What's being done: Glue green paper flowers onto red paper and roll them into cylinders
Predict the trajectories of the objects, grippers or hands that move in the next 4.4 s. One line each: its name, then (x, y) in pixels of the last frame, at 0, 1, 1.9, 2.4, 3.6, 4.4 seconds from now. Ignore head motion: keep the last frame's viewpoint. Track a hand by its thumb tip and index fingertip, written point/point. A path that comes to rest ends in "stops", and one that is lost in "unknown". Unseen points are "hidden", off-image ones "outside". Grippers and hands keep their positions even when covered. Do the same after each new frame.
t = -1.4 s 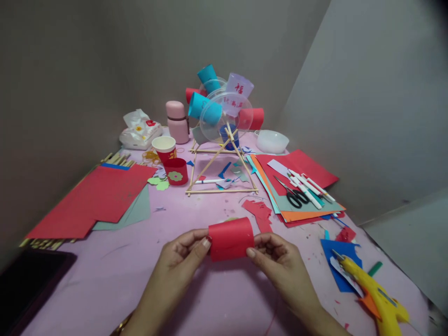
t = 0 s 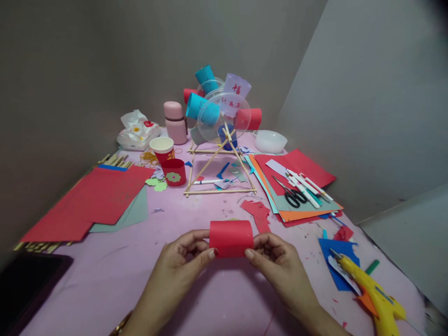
left hand: (218, 248)/(218, 237) (216, 247)/(221, 254) (217, 244)/(216, 260) (221, 250)/(223, 252) (231, 258)/(234, 247) (206, 259)/(221, 259)
right hand: (245, 251)/(250, 250) (247, 249)/(251, 249) (246, 249)/(244, 256) (243, 252)/(242, 253) (237, 259)/(236, 263) (251, 249)/(242, 255)

